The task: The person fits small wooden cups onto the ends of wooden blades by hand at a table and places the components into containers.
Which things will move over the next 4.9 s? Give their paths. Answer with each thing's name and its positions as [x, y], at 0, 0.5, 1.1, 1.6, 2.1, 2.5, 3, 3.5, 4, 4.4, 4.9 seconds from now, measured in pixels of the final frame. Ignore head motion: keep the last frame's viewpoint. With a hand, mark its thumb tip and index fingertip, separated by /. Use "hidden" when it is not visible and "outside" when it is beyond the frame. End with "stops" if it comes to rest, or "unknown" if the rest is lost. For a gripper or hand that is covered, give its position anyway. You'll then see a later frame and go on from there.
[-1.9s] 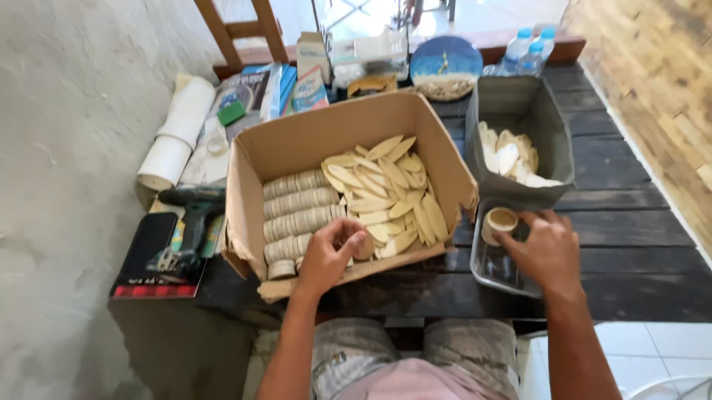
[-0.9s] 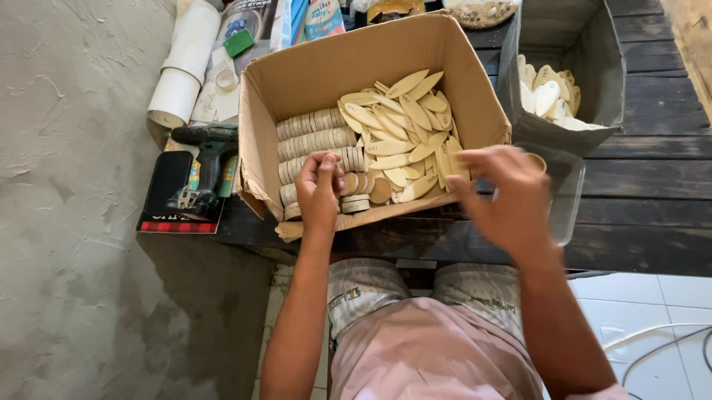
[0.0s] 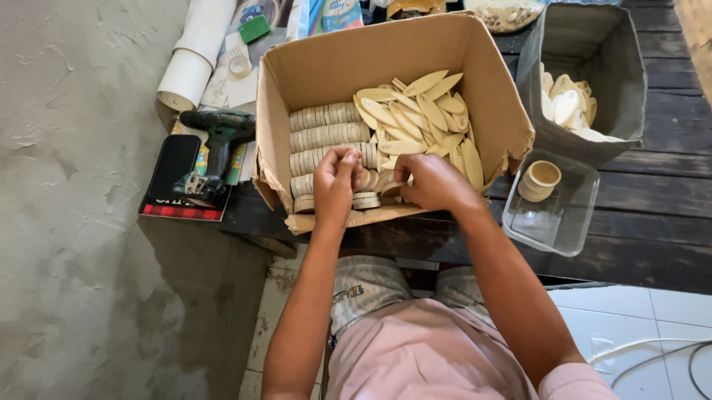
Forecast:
small round wooden cup: [393, 189] [388, 160] [390, 164] [393, 162] [394, 167] [389, 174] [394, 165] [514, 194] [524, 213] [523, 211] [531, 213]
left hand: [352, 153]/[359, 155] [392, 179]/[382, 143] [391, 182]/[379, 150] [387, 176]/[383, 146] [382, 166]/[384, 160] [383, 164]/[381, 163] [384, 171]/[384, 160] [371, 157]/[379, 151] [373, 159]/[381, 155] [373, 160]/[383, 157] [358, 154]/[364, 150]
right hand: [402, 189]/[402, 181] [405, 167]/[405, 162] [394, 176]/[394, 148] [398, 176]/[395, 146] [405, 164]/[398, 154] [392, 183]/[386, 149] [393, 184]/[396, 147] [504, 213]/[518, 171] [525, 224]/[538, 220] [523, 226]/[532, 221] [442, 190]/[445, 180]

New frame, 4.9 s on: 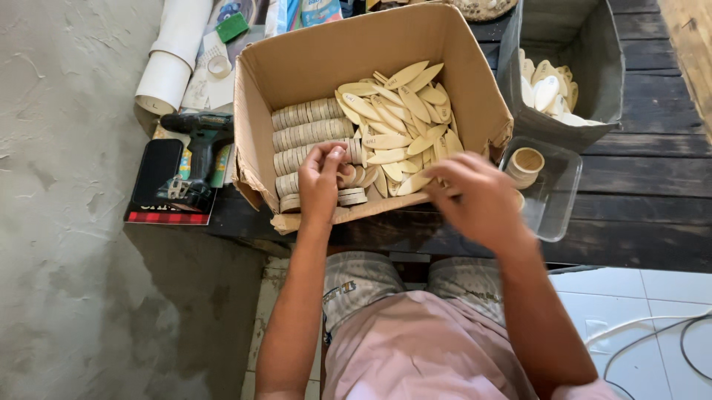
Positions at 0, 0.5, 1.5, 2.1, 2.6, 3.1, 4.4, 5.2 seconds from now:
small round wooden cup: hidden [367, 177] [365, 158] [371, 163] [372, 167] [365, 164] [370, 153] [397, 164]
left hand: [340, 150]/[347, 147] [336, 151]/[343, 148] [357, 156]/[363, 157] [364, 159]/[371, 158] [370, 160]/[374, 163] [358, 153]/[366, 159] [358, 161]/[359, 138] [359, 154]/[368, 151]
right hand: [424, 183]/[427, 173] [377, 179]/[373, 176] [372, 174]/[359, 137] [379, 153]/[372, 152] [373, 157]/[377, 159] [372, 182]/[362, 144] [375, 169]/[371, 134] [390, 185]/[397, 144]

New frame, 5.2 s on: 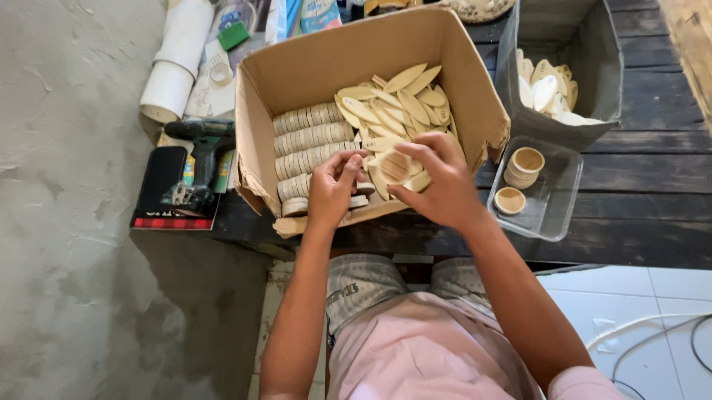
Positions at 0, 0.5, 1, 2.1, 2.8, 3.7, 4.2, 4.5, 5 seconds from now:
small round wooden cup: [395, 167] [524, 197] [509, 201] stops
small round wooden cup: hidden hidden hidden hidden [356, 159] [373, 159] [368, 173] [372, 169] [372, 164]
left hand: [357, 157]/[367, 154] [357, 159]/[367, 160] [359, 159]/[369, 161] [344, 158]/[354, 157] [366, 167]/[339, 139] [372, 179]/[362, 142] [364, 161]/[363, 164] [362, 161]/[363, 162] [364, 166]/[365, 152]
right hand: [389, 187]/[394, 147] [519, 209]/[532, 182] [506, 217]/[518, 195] [387, 186]/[386, 172] [372, 170]/[367, 163] [381, 175]/[375, 140] [381, 183]/[365, 153] [381, 176]/[364, 152] [381, 172]/[369, 149]

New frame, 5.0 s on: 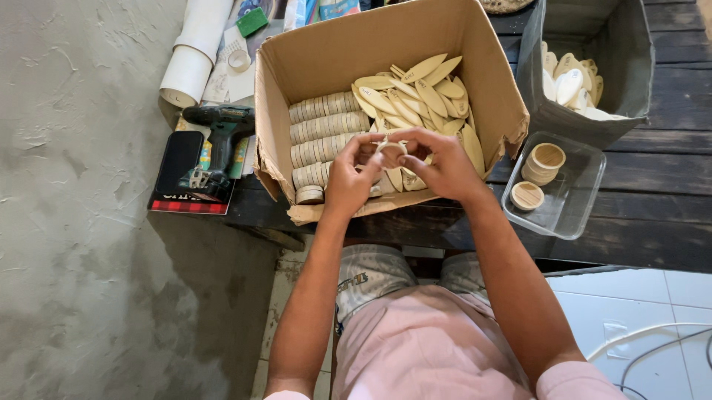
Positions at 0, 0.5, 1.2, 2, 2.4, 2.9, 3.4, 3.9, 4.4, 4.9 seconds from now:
small round wooden cup: [390, 154] [391, 148] [392, 148] [394, 148] [395, 145] [499, 170] [536, 195] [530, 193] stops
left hand: [382, 156]/[383, 142] [384, 162]/[374, 125] [383, 156]/[382, 151] [385, 158]/[384, 148] [380, 156]/[383, 156] [378, 153]/[384, 150] [379, 151]/[385, 151] [379, 151]/[386, 151] [366, 146]/[372, 148] [338, 145]/[346, 146]
right hand: [399, 162]/[388, 139] [400, 166]/[393, 129] [406, 147]/[403, 141] [398, 152]/[394, 133] [394, 166]/[395, 124] [488, 192]/[508, 149] [529, 208]/[550, 192] [521, 210]/[542, 195] [526, 209]/[554, 189] [387, 177]/[388, 167]

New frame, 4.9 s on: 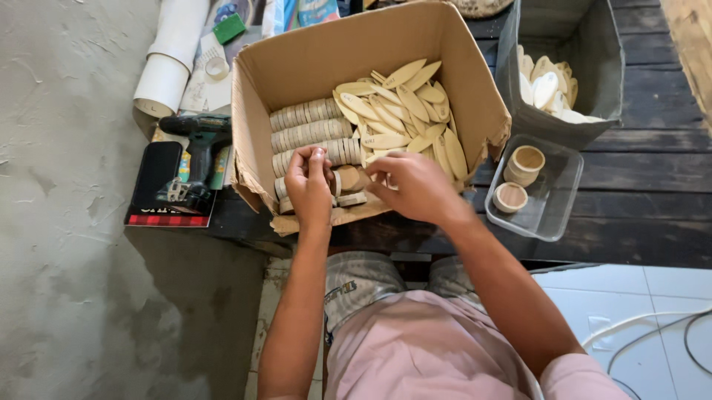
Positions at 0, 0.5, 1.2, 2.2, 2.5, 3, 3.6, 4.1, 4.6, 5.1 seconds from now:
small round wooden cup: hidden hidden [345, 167] [365, 165] [374, 167] [371, 174] [366, 156] stops
left hand: [320, 154]/[327, 155] [317, 154]/[325, 156] [325, 152]/[324, 146] [349, 163]/[360, 148] [364, 166]/[365, 152] [365, 165]/[368, 162] [358, 173]/[357, 139] [361, 171]/[358, 135] [353, 158]/[357, 154] [359, 172]/[357, 137]
right hand: [370, 185]/[371, 175] [339, 187]/[342, 172] [355, 171]/[351, 162] [384, 159]/[374, 156] [385, 149]/[374, 144] [372, 160]/[370, 163] [374, 175]/[366, 136] [373, 169]/[370, 133] [374, 170]/[371, 147] [376, 172]/[370, 133]

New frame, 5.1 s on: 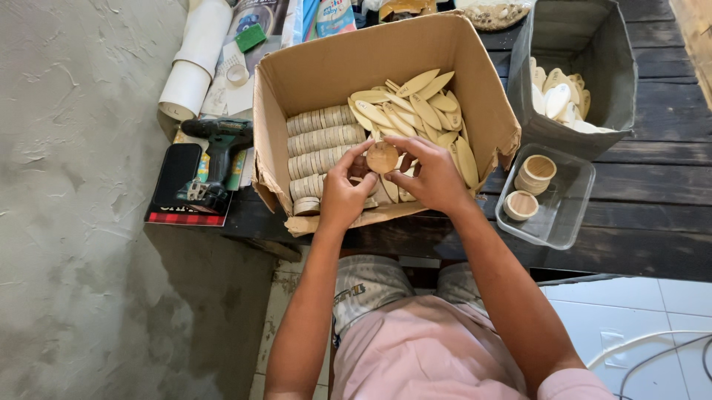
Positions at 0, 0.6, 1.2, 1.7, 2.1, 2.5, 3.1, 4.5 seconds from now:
small round wooden cup: [382, 158] [390, 164] [480, 188] [526, 202] stops
small round wooden cup: hidden hidden hidden hidden hidden [363, 202] [362, 200] [379, 172]
left hand: [373, 175]/[372, 142] [380, 167]/[383, 180] [370, 162]/[379, 177] [373, 162]/[378, 178] [366, 160]/[374, 176] [328, 152]/[344, 164] [334, 154]/[346, 164] [375, 163]/[378, 173]
right hand: [389, 176]/[385, 138] [393, 157]/[393, 164] [468, 207]/[485, 164] [517, 214]/[537, 194] [515, 213]/[540, 192] [412, 195]/[410, 186] [373, 205]/[365, 195] [388, 159]/[380, 161]

